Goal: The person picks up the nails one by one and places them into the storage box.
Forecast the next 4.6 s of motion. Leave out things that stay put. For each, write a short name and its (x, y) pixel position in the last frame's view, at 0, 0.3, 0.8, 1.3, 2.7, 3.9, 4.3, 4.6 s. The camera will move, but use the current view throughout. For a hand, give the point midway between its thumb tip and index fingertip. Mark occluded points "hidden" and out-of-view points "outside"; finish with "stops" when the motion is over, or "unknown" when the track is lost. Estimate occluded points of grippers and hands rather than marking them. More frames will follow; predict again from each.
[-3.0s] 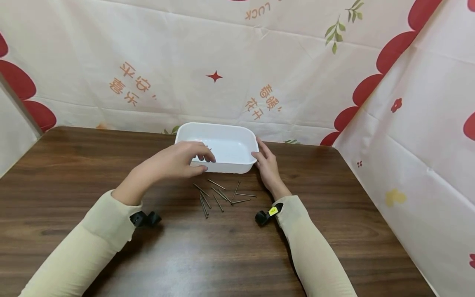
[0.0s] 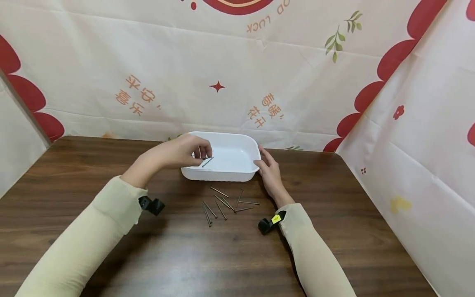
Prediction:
left hand: (212, 160) (209, 152) (212, 150) (213, 155) (228, 148) (224, 190) (229, 198) (230, 201)

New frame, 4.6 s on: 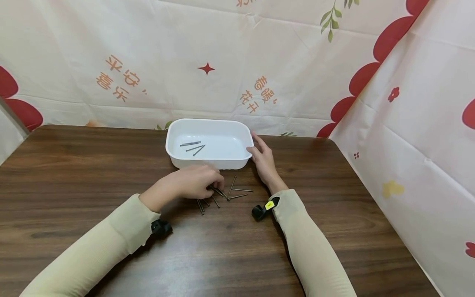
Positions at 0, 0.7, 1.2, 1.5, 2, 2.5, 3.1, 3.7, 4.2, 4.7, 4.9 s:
steel nail: (218, 191) (220, 195) (220, 195) (220, 194) (221, 194) (220, 188) (217, 164) (215, 138) (211, 141) (209, 148) (208, 148)
left hand: (222, 190) (221, 191) (219, 195) (220, 195) (221, 195) (225, 189) (226, 165) (223, 140) (219, 141) (217, 145) (218, 146)

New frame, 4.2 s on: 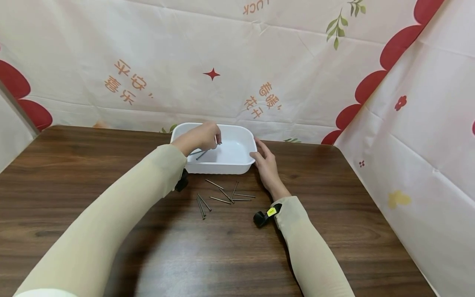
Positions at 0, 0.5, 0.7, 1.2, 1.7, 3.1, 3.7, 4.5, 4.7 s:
steel nail: (215, 184) (215, 184) (215, 184) (215, 184) (215, 184) (219, 187) (221, 186) (225, 177) (226, 168)
left hand: (223, 145) (221, 149) (221, 150) (222, 145) (225, 149) (222, 187) (225, 184) (239, 179) (238, 171)

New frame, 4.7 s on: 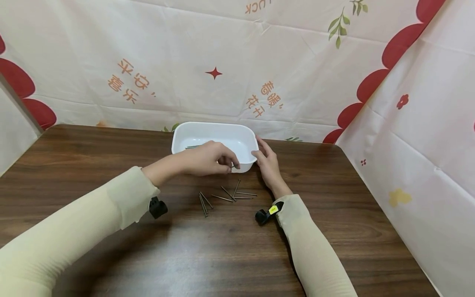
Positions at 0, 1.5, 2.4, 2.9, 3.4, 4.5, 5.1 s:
steel nail: (229, 167) (222, 144) stops
left hand: (241, 170) (231, 143) (233, 144) (231, 151) (226, 170) (231, 195) (231, 199)

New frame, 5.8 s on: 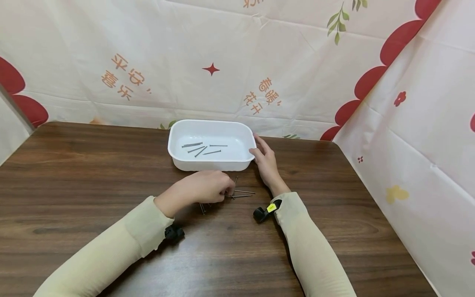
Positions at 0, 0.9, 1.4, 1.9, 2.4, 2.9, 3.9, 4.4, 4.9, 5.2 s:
steel nail: (225, 195) (224, 177) (225, 156) (225, 136) (223, 137) (220, 140) stops
left hand: (231, 196) (233, 179) (234, 158) (236, 139) (232, 138) (229, 140) (231, 137) (218, 153) (210, 195) (210, 197)

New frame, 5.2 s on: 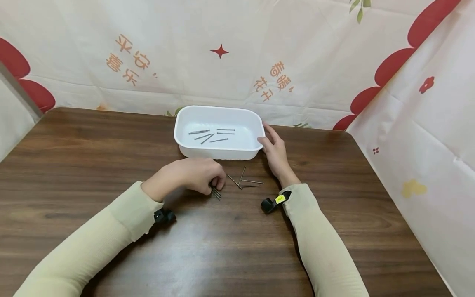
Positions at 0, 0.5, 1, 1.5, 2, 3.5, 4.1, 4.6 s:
steel nail: (216, 191) (220, 191) (221, 189) (224, 173) (226, 147) (233, 128) (230, 132) (230, 133)
left hand: (218, 189) (220, 189) (222, 187) (231, 175) (235, 148) (241, 128) stops

